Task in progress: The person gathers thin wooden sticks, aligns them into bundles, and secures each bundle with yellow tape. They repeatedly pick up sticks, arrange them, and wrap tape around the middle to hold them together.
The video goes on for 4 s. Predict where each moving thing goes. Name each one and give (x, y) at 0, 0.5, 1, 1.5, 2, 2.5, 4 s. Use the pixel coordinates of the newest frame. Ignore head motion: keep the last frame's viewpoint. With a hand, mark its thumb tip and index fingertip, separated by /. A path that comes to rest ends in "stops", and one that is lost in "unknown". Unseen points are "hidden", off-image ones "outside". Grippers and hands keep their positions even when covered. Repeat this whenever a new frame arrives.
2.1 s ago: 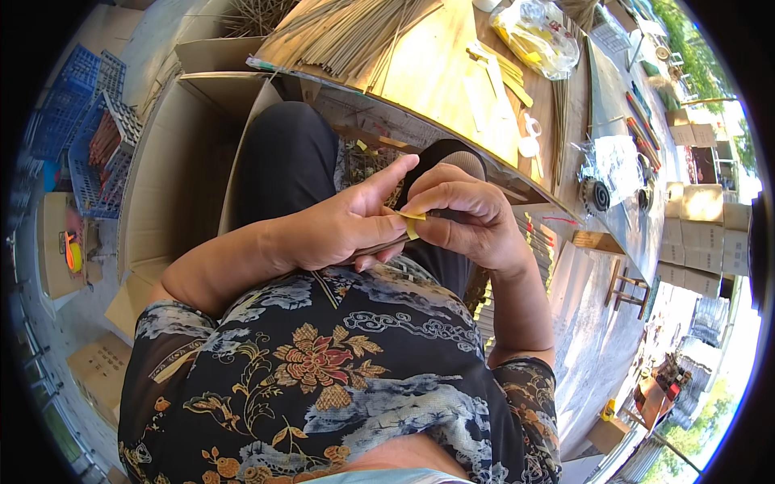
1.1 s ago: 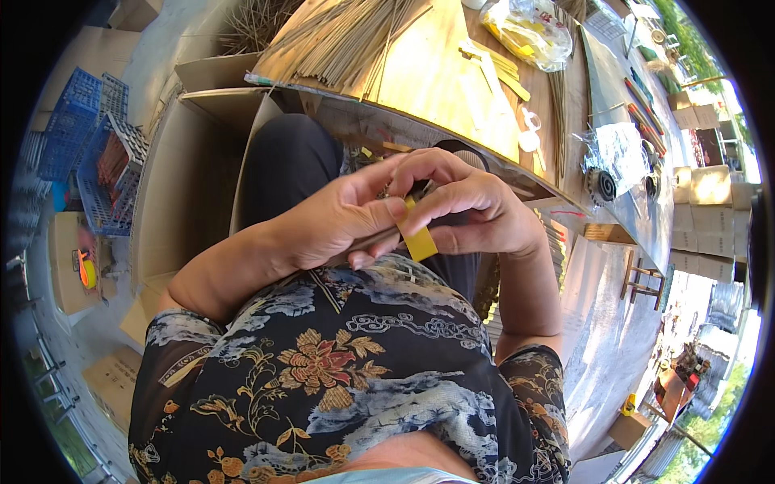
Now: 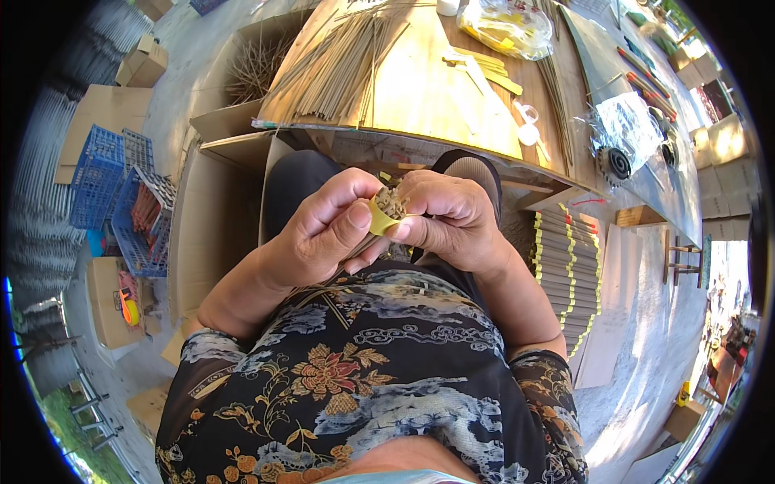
bundle of thin wooden sticks: (361, 246) (373, 254) (404, 247) (416, 215) (417, 211) (446, 211) (418, 129)
yellow tape strip: (381, 219) (403, 226) (428, 220) (430, 185) (429, 183) (456, 207) (433, 89)
left hand: (359, 208)/(387, 213) (389, 210)/(409, 208) (433, 232)/(454, 222) (450, 202)/(442, 197) (438, 204)/(455, 181) (469, 206)/(487, 183) (418, 73)/(442, 87)
right hand: (390, 236)/(397, 231) (407, 248)/(415, 167) (428, 261)/(435, 176) (437, 218)/(450, 155) (444, 215)/(453, 156) (449, 225)/(459, 164) (538, 148)/(548, 153)

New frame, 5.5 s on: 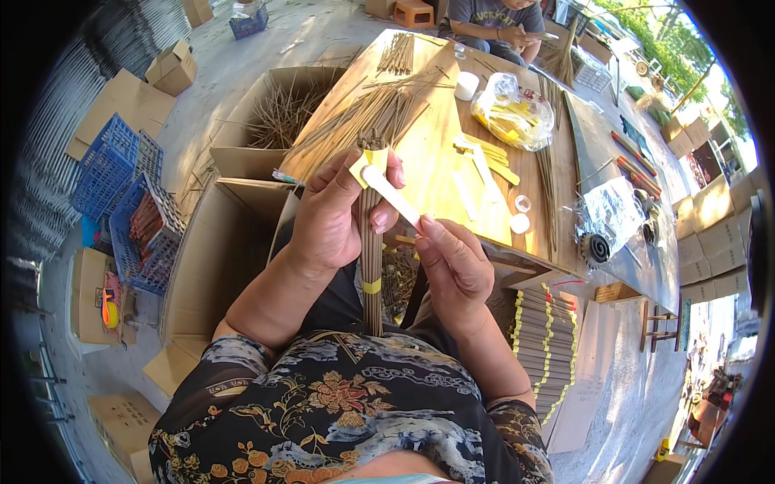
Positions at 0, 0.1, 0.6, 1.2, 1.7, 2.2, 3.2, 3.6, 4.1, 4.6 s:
bundle of thin wooden sticks: (372, 242) (373, 248) (373, 246) (376, 250) (384, 240) (429, 226) (417, 270) (402, 272) (388, 237) (383, 242)
yellow tape strip: (368, 165) (375, 170) (372, 171) (378, 174) (384, 164) (435, 176) (441, 242) (427, 239) (410, 174) (375, 183)
flat wooden glue spatula: (394, 197) (391, 194) (401, 206) (408, 211) (487, 190) (526, 231) (527, 240) stops
left hand: (348, 158)/(389, 162) (352, 164)/(391, 167) (349, 160)/(393, 171) (349, 165)/(402, 177) (353, 149)/(404, 167) (417, 161)/(441, 171) (422, 235)/(462, 234) (406, 222)/(457, 225) (383, 165)/(427, 174) (408, 188)/(411, 192)
right hand: (419, 244)/(425, 218) (419, 242)/(425, 215) (427, 249)/(425, 225) (440, 248)/(430, 229) (496, 234)/(495, 216) (522, 233)/(528, 229) (449, 256)/(434, 206) (436, 241)/(428, 201) (365, 268)/(359, 222) (364, 252)/(365, 215)

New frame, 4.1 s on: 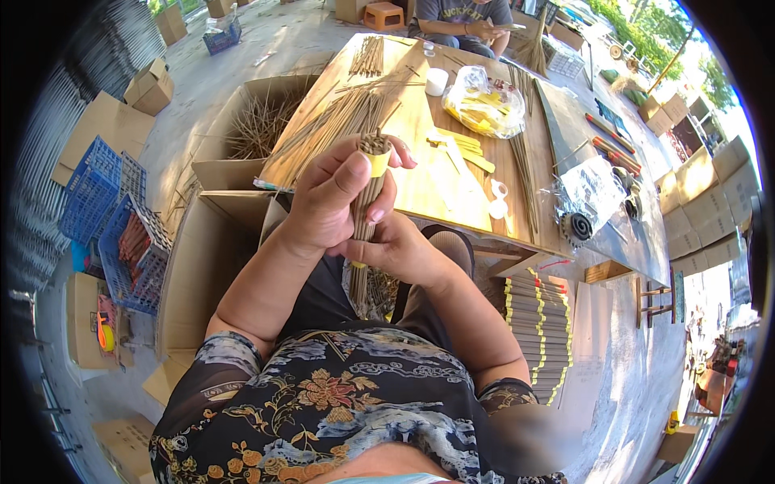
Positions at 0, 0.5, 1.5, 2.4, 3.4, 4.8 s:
bundle of thin wooden sticks: (363, 226) (360, 232) (373, 214) (353, 217) (347, 214) (283, 233)
yellow tape strip: (377, 162) (346, 175) (369, 166) (311, 132) (303, 144) (398, 231)
left hand: (351, 155)/(393, 161) (377, 175)/(381, 180) (397, 163)/(385, 160) (325, 110)/(326, 150) (311, 132)/(338, 151) (388, 230)/(382, 217)
right hand: (346, 260)/(338, 217) (344, 245)/(342, 209) (348, 212)/(354, 196) (339, 242)/(354, 247) (336, 242)/(347, 241) (422, 246)/(428, 240)

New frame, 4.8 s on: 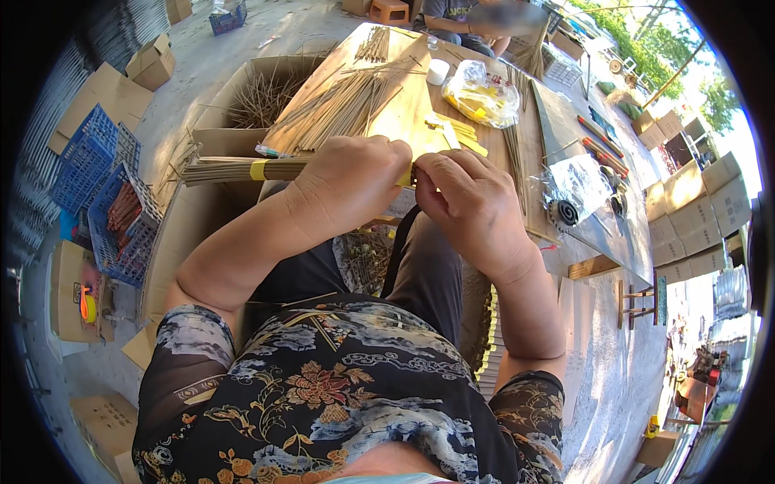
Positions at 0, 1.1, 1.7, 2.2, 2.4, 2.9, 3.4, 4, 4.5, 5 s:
bundle of thin wooden sticks: (297, 169) (287, 166) (285, 164) (289, 161) (288, 160) (285, 156) (287, 156) (363, 101) (323, 109) (383, 177)
yellow tape strip: (406, 177) (402, 176) (395, 167) (400, 176) (401, 176) (396, 164) (401, 168) (359, 104) (287, 15) (319, 51)
left hand: (394, 179)/(390, 166) (385, 170)/(382, 163) (372, 161)/(372, 154) (378, 167)/(380, 160) (378, 167)/(379, 160) (375, 156)/(374, 152) (380, 163)/(380, 156) (398, 95)/(374, 96) outside (386, 156)/(400, 138)
right hand: (428, 188)/(435, 181) (418, 175)/(427, 176) (417, 174)/(422, 170) (417, 175)/(419, 180) (416, 174)/(423, 182) (420, 180)/(427, 182) (416, 180)/(420, 181) (401, 196)/(403, 151) (347, 215)/(362, 216) (400, 167)/(377, 212)

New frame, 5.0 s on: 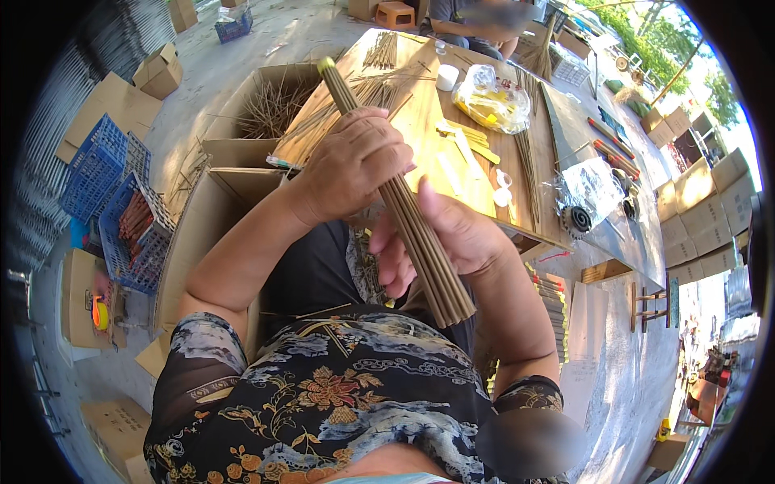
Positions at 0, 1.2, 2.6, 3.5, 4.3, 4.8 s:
bundle of thin wooden sticks: (396, 194) (358, 177) (374, 184) (392, 156) (301, 217) (307, 244)
yellow tape strip: (326, 65) (406, 289) (391, 260) hidden (270, 277) (274, 293)
yellow tape strip: (451, 174) (451, 174) (451, 174) (451, 174) (426, 194) (377, 212)
left hand: (398, 170)/(412, 153) (342, 63)/(342, 91) (393, 123)/(389, 134) (432, 121)/(411, 144) (361, 169)/(339, 181) (371, 205)/(360, 206)
right hand: (412, 184)/(391, 230) (341, 192)/(352, 202) (353, 204)/(354, 193) (367, 206)/(363, 180) (432, 202)/(431, 201) (382, 223)/(384, 222)

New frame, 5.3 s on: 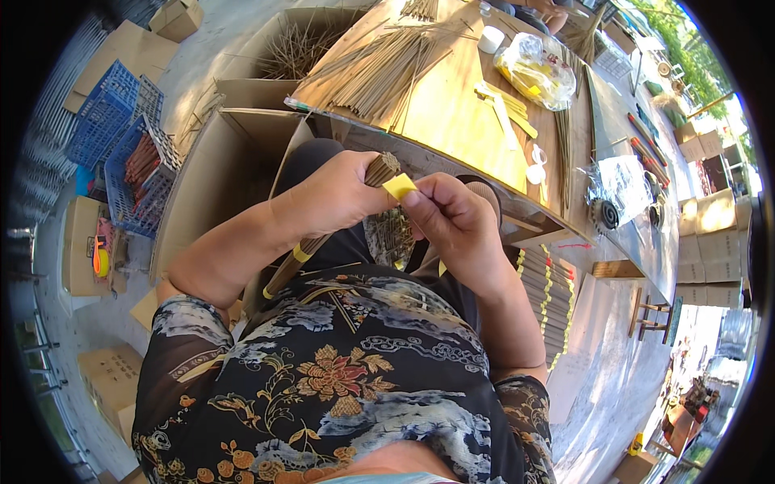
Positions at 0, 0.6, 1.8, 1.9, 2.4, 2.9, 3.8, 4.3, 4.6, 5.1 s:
bundle of thin wooden sticks: (327, 227) (332, 243) (368, 238) (368, 237) (385, 221) (383, 232) (386, 268) (379, 274) (383, 267) (384, 269)
yellow tape strip: (403, 190) (420, 226) (445, 243) (445, 239) (435, 189) (404, 168) (412, 216) (429, 258) (427, 262) (434, 271)
left hand: (414, 193)/(400, 194) (420, 211)/(409, 206) (410, 192)/(413, 216) (408, 188)/(413, 216) (406, 191)/(417, 195) (409, 200)/(424, 174) (438, 239)/(439, 186) (425, 248)/(452, 199) (420, 237)/(455, 204) (435, 233)/(454, 245)
right hand: (409, 199)/(406, 201) (405, 205)/(417, 213) (419, 217)/(434, 222) (417, 217)/(435, 217) (420, 211)/(425, 204) (418, 217)/(412, 214) (436, 256)/(431, 236) (444, 262)/(434, 242) (443, 258)/(431, 249) (444, 272)/(437, 259)

